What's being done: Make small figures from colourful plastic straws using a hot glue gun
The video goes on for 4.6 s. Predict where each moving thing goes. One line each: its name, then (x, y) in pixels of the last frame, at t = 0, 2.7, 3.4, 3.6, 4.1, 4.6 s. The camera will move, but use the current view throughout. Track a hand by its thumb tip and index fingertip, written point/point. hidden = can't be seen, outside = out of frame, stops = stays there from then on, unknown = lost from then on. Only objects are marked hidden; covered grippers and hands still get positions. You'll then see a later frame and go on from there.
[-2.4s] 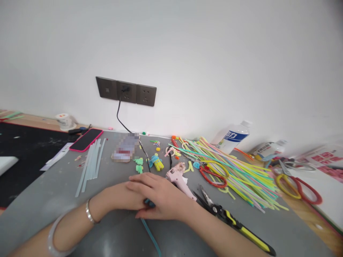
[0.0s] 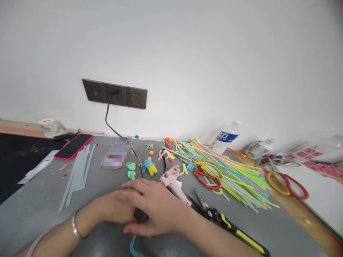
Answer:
right hand: (121, 238)/(115, 198) (131, 241)/(114, 199) (131, 238)/(114, 197) (130, 239)/(115, 198) stops

